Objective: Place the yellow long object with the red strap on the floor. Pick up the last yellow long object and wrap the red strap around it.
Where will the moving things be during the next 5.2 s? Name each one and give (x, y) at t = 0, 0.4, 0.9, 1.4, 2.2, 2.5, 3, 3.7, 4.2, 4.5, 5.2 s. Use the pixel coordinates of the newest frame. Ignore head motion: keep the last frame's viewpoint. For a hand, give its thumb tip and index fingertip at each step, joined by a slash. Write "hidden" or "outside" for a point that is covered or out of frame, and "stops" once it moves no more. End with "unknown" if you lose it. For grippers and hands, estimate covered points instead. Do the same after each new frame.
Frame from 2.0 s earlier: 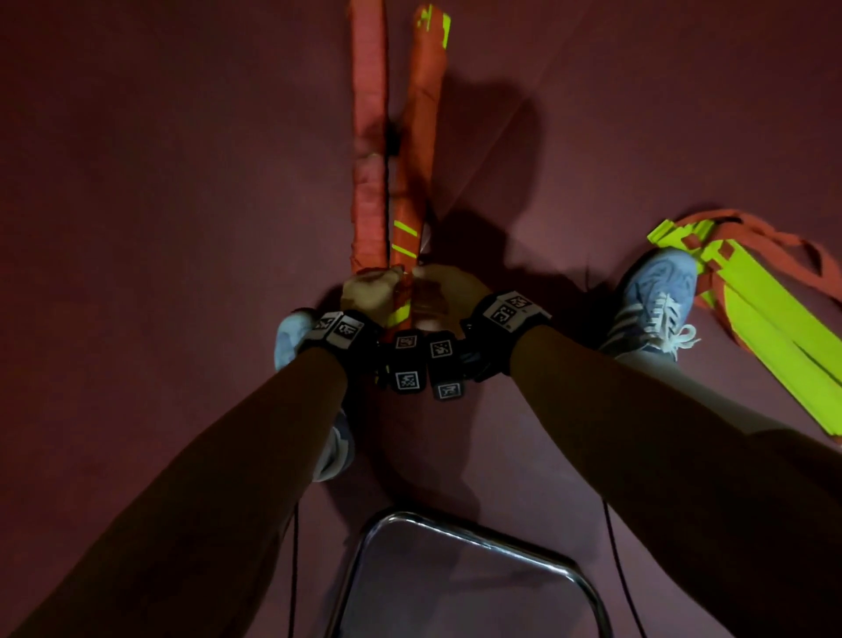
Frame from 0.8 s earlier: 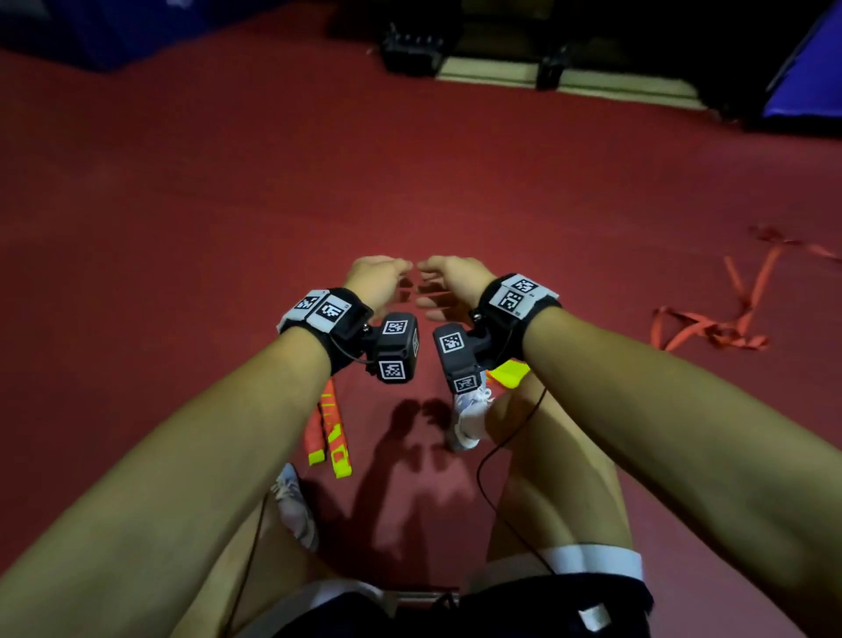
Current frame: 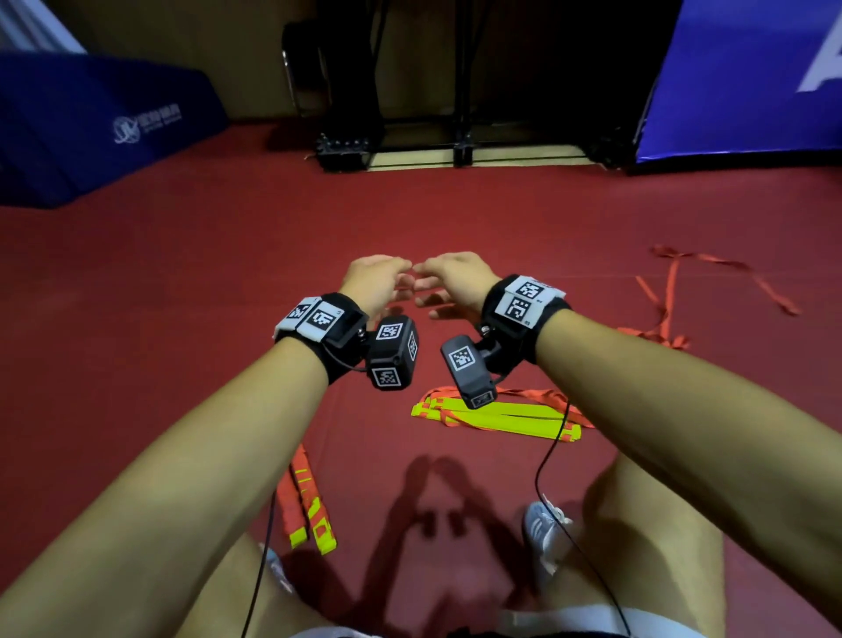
yellow slats with long loose red strap: (500, 420) (500, 420) (500, 420) (500, 420) (505, 422) (505, 441) (447, 307) (375, 145) (387, 135) (399, 163) (437, 245)
left hand: (410, 266)/(414, 266) (489, 256)/(494, 257) (501, 311)/(496, 304) (468, 369)/(469, 370) (450, 412)/(456, 415) (446, 414)/(452, 414) (433, 290)/(434, 289) (313, 27)/(337, 67) (309, 7)/(334, 52) (361, 48)/(365, 68) (265, 45)/(311, 97)
right hand: (418, 269)/(417, 273) (503, 249)/(501, 252) (549, 315)/(552, 318) (514, 389)/(521, 390) (489, 423)/(490, 410) (483, 438)/(488, 430) (445, 327)/(453, 310) (327, 146)/(350, 143) (345, 141)/(363, 126) (360, 152)/(414, 107) (428, 183)/(497, 113)

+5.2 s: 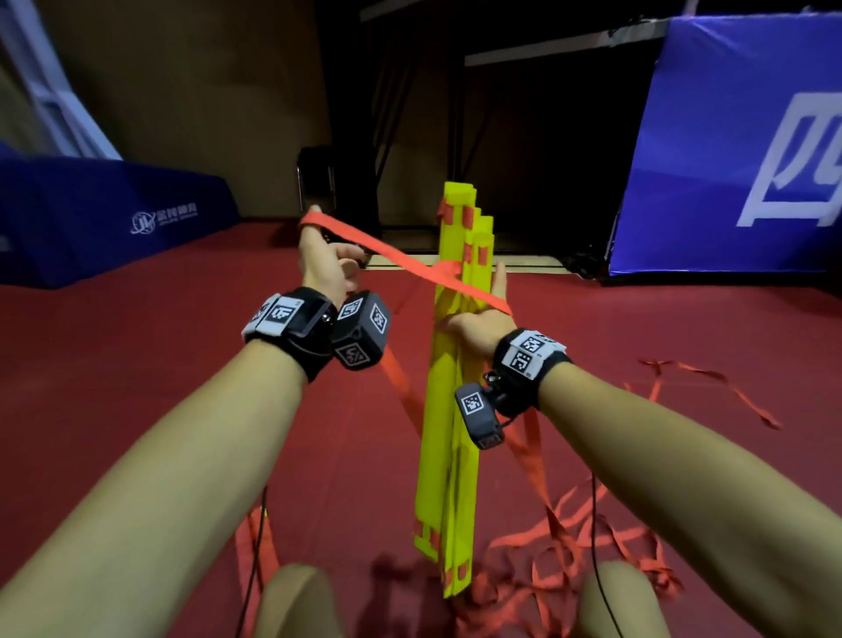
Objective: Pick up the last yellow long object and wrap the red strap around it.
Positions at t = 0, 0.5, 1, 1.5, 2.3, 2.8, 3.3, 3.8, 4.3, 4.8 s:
yellow slats with long loose red strap: (454, 381) (428, 372) (429, 385) (396, 305) (419, 346) (401, 374) (379, 359) (396, 339) (345, 341) (256, 379)
left hand: (320, 217)/(353, 257) (427, 262)/(417, 262) (421, 278)/(434, 263) (405, 236)/(403, 226) (428, 215)/(418, 215) (388, 250)/(379, 249) (385, 236)/(374, 240) (404, 184)/(363, 185) (280, 196)/(280, 191) (232, 273)/(221, 256)
right hand: (444, 321)/(504, 266) (402, 332)/(426, 257) (408, 362)/(387, 308) (460, 389)/(455, 383) (403, 266)/(406, 279) (386, 315)/(397, 302) (390, 255)/(387, 253) (377, 244)/(392, 228) (289, 227)/(309, 233) (167, 313)/(223, 281)

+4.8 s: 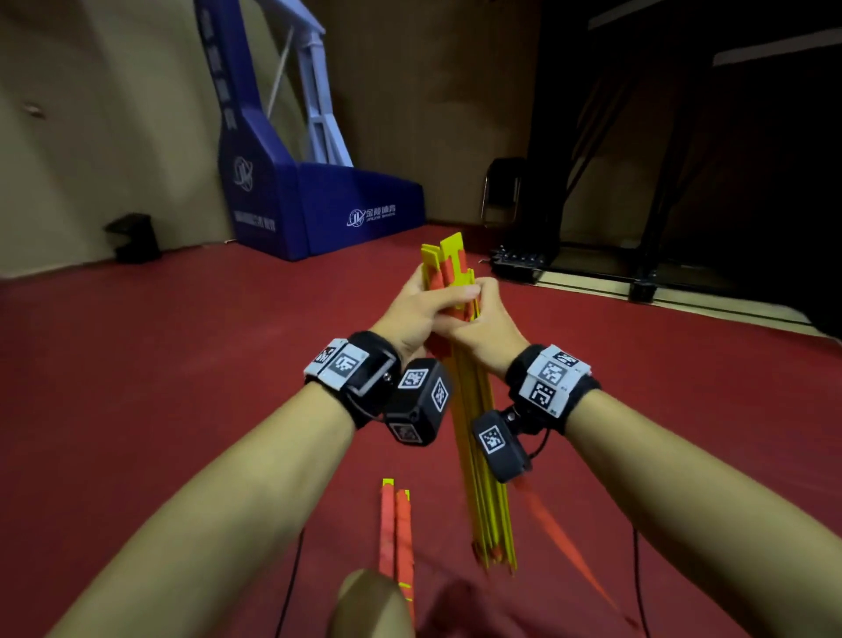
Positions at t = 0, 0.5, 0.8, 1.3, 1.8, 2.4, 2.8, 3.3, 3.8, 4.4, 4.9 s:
yellow slats with long loose red strap: (468, 395) (484, 406) (507, 405) (535, 432) (516, 448) (507, 444) (506, 433) (529, 392) (572, 398) (556, 398) (562, 405)
left hand: (477, 293)/(465, 275) (490, 253)/(479, 253) (535, 254)/(525, 257) (555, 269)/(542, 280) (541, 304)/(526, 316) (535, 306)/(517, 315) (536, 294)/(518, 304) (569, 248)/(547, 254) (608, 206)/(587, 239) (534, 244)/(532, 233) (575, 235)/(562, 242)
right hand: (418, 320)/(459, 297) (491, 251)/(494, 260) (536, 249)/(538, 260) (612, 250)/(621, 263) (619, 272)/(631, 283) (589, 234)/(599, 245) (586, 232)/(596, 247) (561, 246)/(560, 263) (533, 316)/(535, 291) (535, 307)/(538, 279) (602, 241)/(512, 265)

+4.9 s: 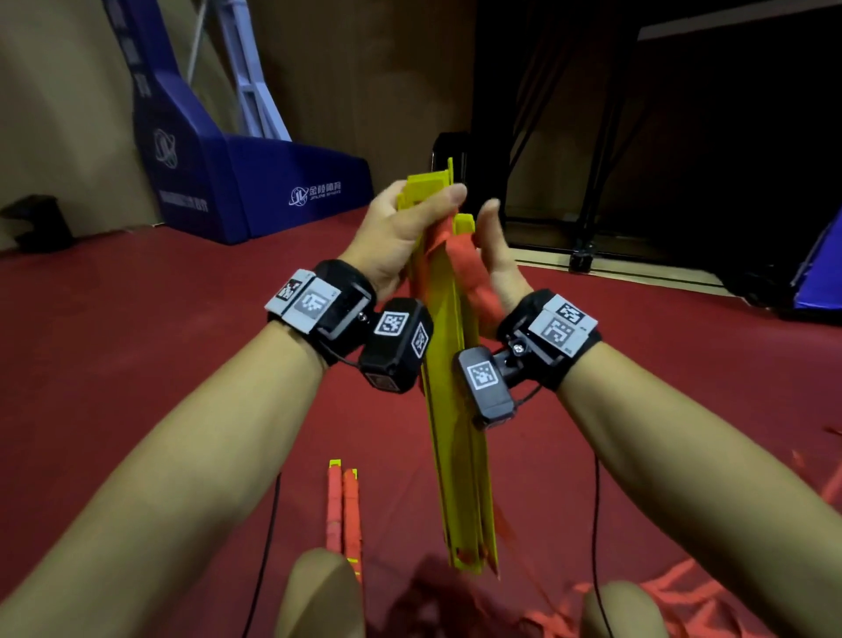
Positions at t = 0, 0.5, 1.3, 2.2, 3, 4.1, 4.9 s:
yellow slats with long loose red strap: (450, 368) (429, 354) (425, 352) (454, 397) (469, 542) stops
left hand: (456, 193)/(445, 201) (444, 181)/(408, 204) (445, 232)/(412, 245) (432, 323)/(431, 316) (465, 508)/(472, 497) (455, 510)/(448, 507) (462, 524)/(461, 489)
right hand: (468, 196)/(397, 227) (412, 303)/(408, 271) (397, 346)/(422, 299) (425, 371)/(438, 348) (452, 535)/(469, 511) (465, 524)/(484, 485) (463, 514)/(483, 504)

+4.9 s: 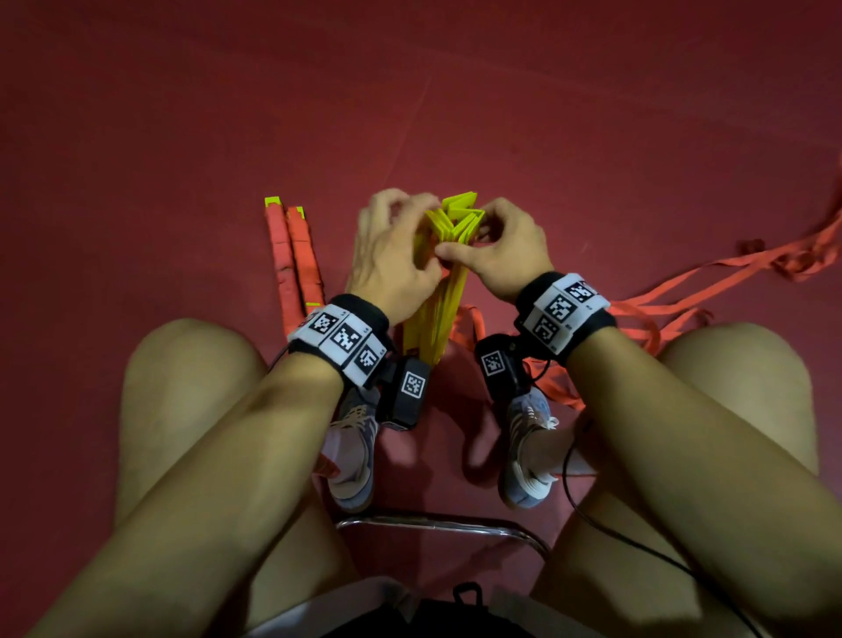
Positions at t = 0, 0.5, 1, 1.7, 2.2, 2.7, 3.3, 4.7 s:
yellow slats with long loose red strap: (441, 287) (453, 281) (456, 272) (451, 264) (452, 263) (469, 257) (467, 264) (471, 277)
left hand: (433, 263)/(432, 214) (431, 248)/(404, 233) (391, 213)/(378, 214) (386, 223)/(380, 195) (380, 238)/(395, 179) (388, 253)/(410, 222) (447, 248)/(418, 235) (484, 264)/(449, 239)
right hand: (435, 249)/(467, 232) (485, 239)/(512, 221) (528, 211)/(541, 196) (525, 244)/(514, 189) (502, 209)/(525, 212) (554, 197)/(572, 203) (486, 232)/(509, 229) (484, 249)/(477, 243)

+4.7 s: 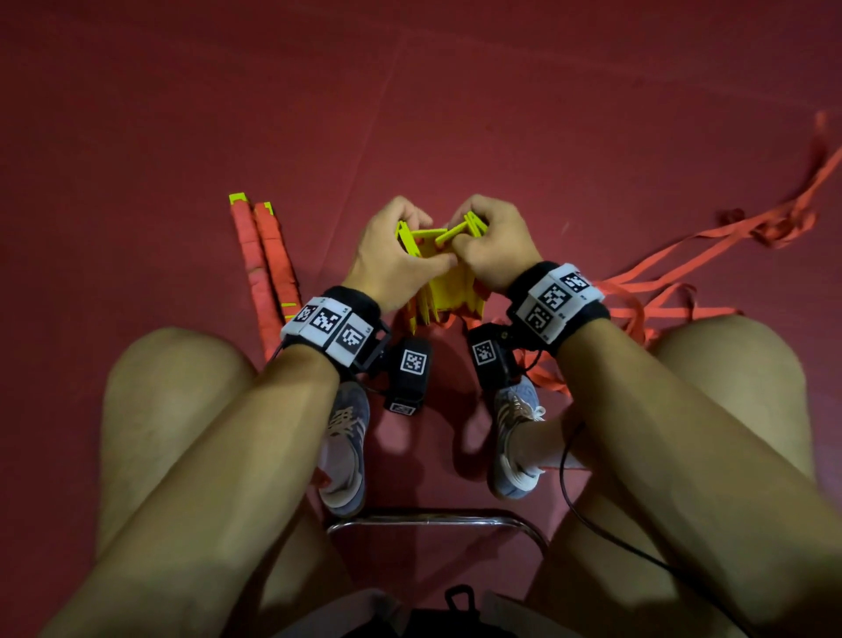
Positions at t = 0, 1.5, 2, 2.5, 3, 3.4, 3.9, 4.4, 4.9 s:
yellow slats with long loose red strap: (442, 274) (435, 269) (443, 270) (442, 275) (448, 267) (439, 269) (435, 265) (429, 261) (425, 271)
left hand: (454, 259)/(415, 235) (391, 235)/(404, 205) (441, 247)/(417, 217) (451, 248)/(426, 235) (427, 242)/(443, 221) (465, 253)/(439, 236) (483, 272)/(455, 206) (464, 252)/(444, 209) (450, 242)/(426, 198)
right hand: (453, 242)/(446, 236) (436, 243)/(443, 238) (437, 253)/(446, 246) (442, 252)/(439, 242) (466, 233)/(488, 211) (445, 259)/(445, 219) (431, 288)/(440, 240) (427, 256)/(445, 245) (420, 267)/(435, 253)

